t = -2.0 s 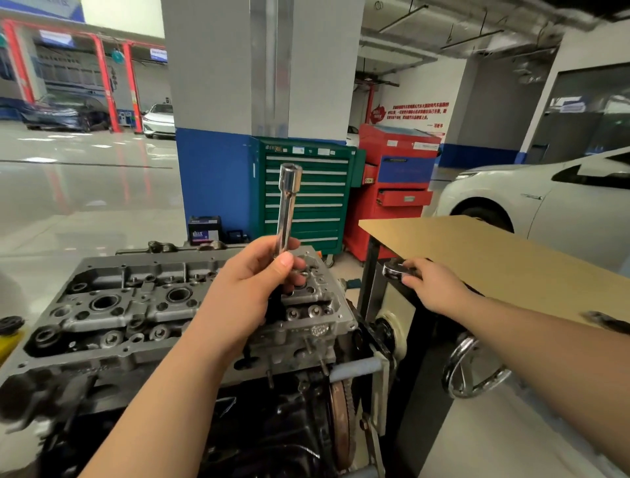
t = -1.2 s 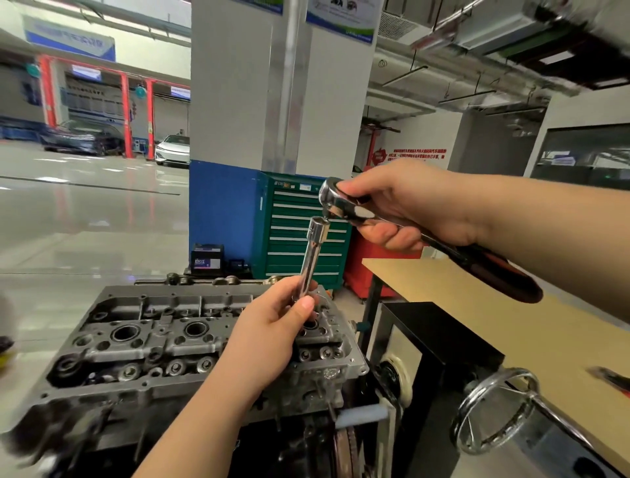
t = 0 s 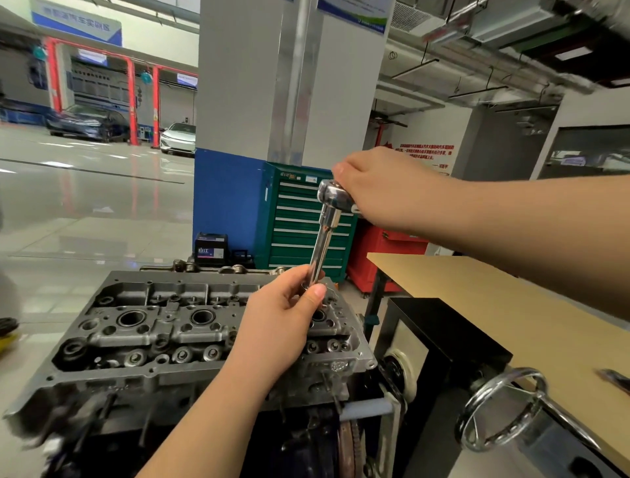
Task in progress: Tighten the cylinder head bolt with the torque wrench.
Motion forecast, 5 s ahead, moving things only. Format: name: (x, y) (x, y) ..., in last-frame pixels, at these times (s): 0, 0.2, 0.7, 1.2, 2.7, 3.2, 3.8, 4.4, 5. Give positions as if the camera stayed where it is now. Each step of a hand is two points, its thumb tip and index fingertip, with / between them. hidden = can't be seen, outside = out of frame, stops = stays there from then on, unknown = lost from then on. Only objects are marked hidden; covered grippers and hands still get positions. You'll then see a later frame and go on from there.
chrome socket extension bar with bit: (318, 258) (316, 263) (310, 263) (306, 268) hidden hidden (318, 272) hidden hidden
ratchet wrench with red and black handle: (379, 202) (385, 203) (343, 191) (429, 208) (453, 225) (434, 209) (397, 191) (401, 192) (411, 193)
left hand: (319, 284)/(330, 272) (317, 282)/(327, 285) (306, 284)/(321, 283) (315, 294)/(319, 267) (319, 265)/(321, 271) (321, 265)/(316, 274) (334, 267)/(329, 278) (317, 271)/(311, 279) (320, 261)/(318, 276)
right hand: (337, 168)/(347, 196) (313, 177)/(329, 203) (315, 193)/(285, 186) (287, 182)/(321, 197) (278, 180)/(333, 203) (274, 175)/(327, 198) (288, 179)/(328, 212) (277, 182)/(324, 208) (266, 176)/(321, 200)

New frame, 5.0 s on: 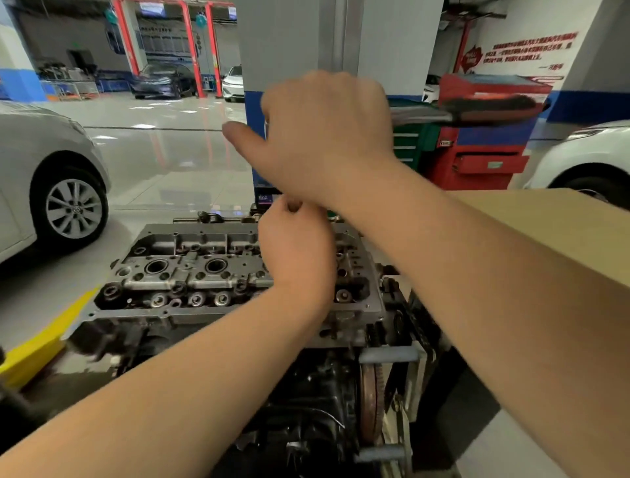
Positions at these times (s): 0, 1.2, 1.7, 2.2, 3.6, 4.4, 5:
chrome socket extension bar with bit: hidden hidden hidden (309, 201) (303, 217) (306, 217) (305, 211)
ratchet wrench with red and black handle: (413, 115) (405, 113) (410, 119) (463, 146) (337, 118) (421, 125) (428, 135)
left hand: (314, 209)/(309, 226) (305, 214)/(313, 213) (314, 218)/(315, 223) (344, 208)/(342, 196) (334, 209)/(322, 213) (342, 199)/(332, 211) (340, 214)/(337, 212)
right hand: (227, 116)/(295, 139) (215, 123)/(291, 143) (233, 112)/(303, 135) (254, 118)/(316, 129) (239, 117)/(295, 151) (280, 107)/(329, 133) (267, 105)/(321, 132)

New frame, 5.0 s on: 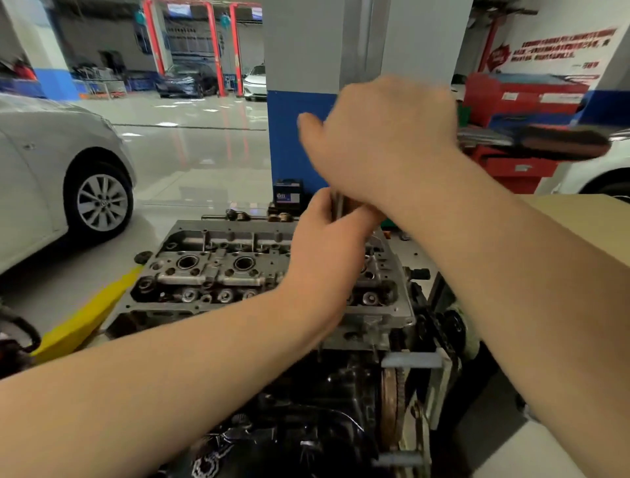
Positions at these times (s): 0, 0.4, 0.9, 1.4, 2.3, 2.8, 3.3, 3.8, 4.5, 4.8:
ratchet wrench with red and black handle: (472, 138) (434, 117) (402, 114) (365, 130) (425, 129) (442, 127) (453, 131) (456, 116) (343, 140) (436, 124)
left hand: (373, 216)/(369, 214) (365, 202)/(352, 222) (374, 206)/(335, 223) (381, 210)/(340, 216) (365, 203)/(339, 218) (360, 201)/(342, 209) (368, 197)/(352, 211) (354, 203)/(347, 214) (367, 191)/(356, 206) (378, 198)/(362, 222)
right hand: (305, 105)/(360, 133) (314, 106)/(354, 141) (300, 118)/(337, 158) (313, 116)/(328, 157) (288, 132)/(346, 143) (296, 111)/(359, 150) (305, 110)/(370, 142) (292, 120)/(351, 139) (299, 119)/(311, 151) (314, 117)/(367, 145)

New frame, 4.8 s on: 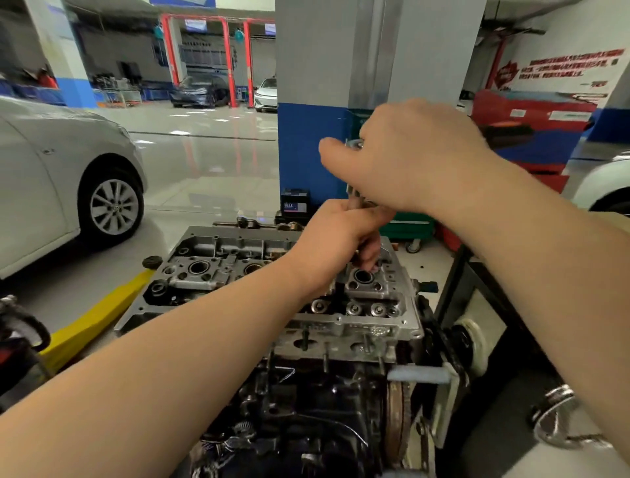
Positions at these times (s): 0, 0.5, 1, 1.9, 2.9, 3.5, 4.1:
chrome socket extension bar with bit: (349, 229) (344, 233) (355, 229) (352, 229) (342, 227) (342, 226) (269, 162)
ratchet wrench with red and black handle: (448, 141) (399, 129) (405, 143) (388, 133) (545, 288) (581, 324) (581, 324)
left hand: (389, 210)/(373, 233) (381, 212)/(351, 233) (389, 229)/(357, 265) (382, 236)/(352, 259) (376, 235)/(354, 263) (376, 229)/(352, 262) (313, 155)/(280, 201)
right hand: (329, 132)/(380, 159) (317, 128)/(364, 164) (331, 131)/(354, 164) (324, 135)/(353, 173) (496, 277)/(487, 258) (475, 266)/(471, 246) (288, 262)/(281, 265)

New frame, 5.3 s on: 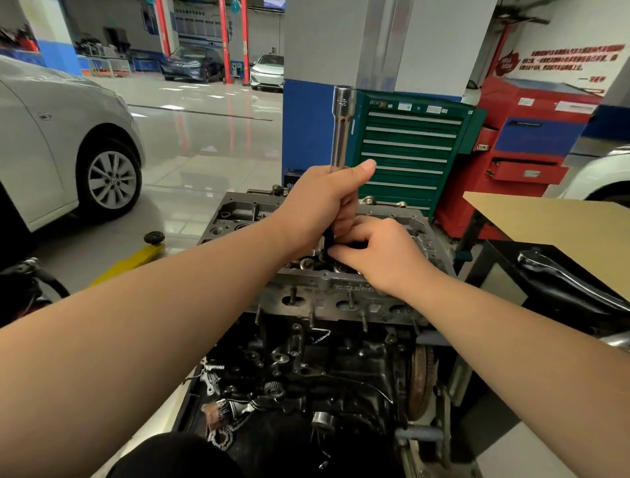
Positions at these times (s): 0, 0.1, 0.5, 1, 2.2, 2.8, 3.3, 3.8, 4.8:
chrome socket extension bar with bit: (337, 168) (335, 167) (350, 173) (343, 172) (335, 176) (332, 175) (342, 178) stops
left hand: (372, 167)/(339, 200) (370, 167)/(336, 199) (384, 176)/(346, 206) (379, 192)/(342, 211) (338, 213)/(330, 194) (335, 225)/(322, 205) (333, 224)/(329, 204) (336, 223)/(340, 195) (338, 233)/(339, 217)
right hand: (331, 248)/(329, 249) (329, 248)/(328, 249) (331, 253)/(334, 254) (334, 248)/(337, 228) (337, 173)/(318, 174) (338, 196)/(320, 188) (343, 194)/(322, 188) (339, 195)/(322, 192) (331, 206)/(322, 201)

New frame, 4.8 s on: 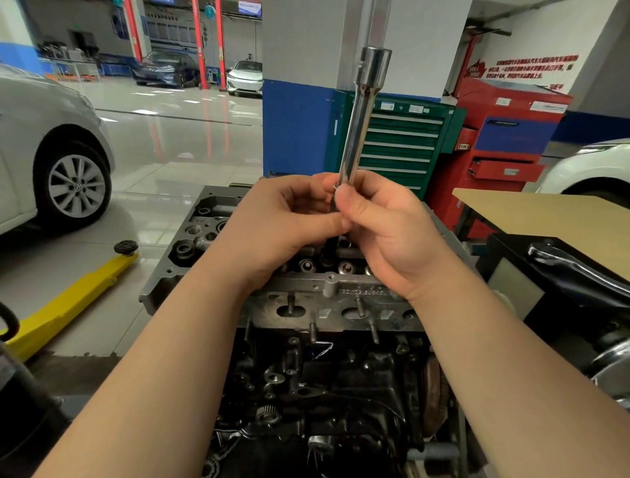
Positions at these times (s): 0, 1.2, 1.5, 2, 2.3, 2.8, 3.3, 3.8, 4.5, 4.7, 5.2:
left hand: (344, 225)/(344, 206) (339, 220)/(347, 203) (344, 220)/(332, 202) (337, 215)/(332, 187) (348, 224)/(336, 199) (340, 219)/(335, 181) (337, 216)/(334, 202) (336, 224)/(341, 201) (339, 216)/(333, 195) (350, 225)/(341, 199) (349, 221)/(344, 194)
right hand: (336, 192)/(325, 187) (353, 181)/(328, 176) (351, 173)/(331, 175) (353, 178)/(330, 166) (339, 180)/(332, 172) (351, 181)/(328, 172) (349, 184)/(328, 180) (336, 192)/(330, 183) (350, 179)/(332, 175) (334, 190)/(332, 179) (340, 179)/(333, 179)

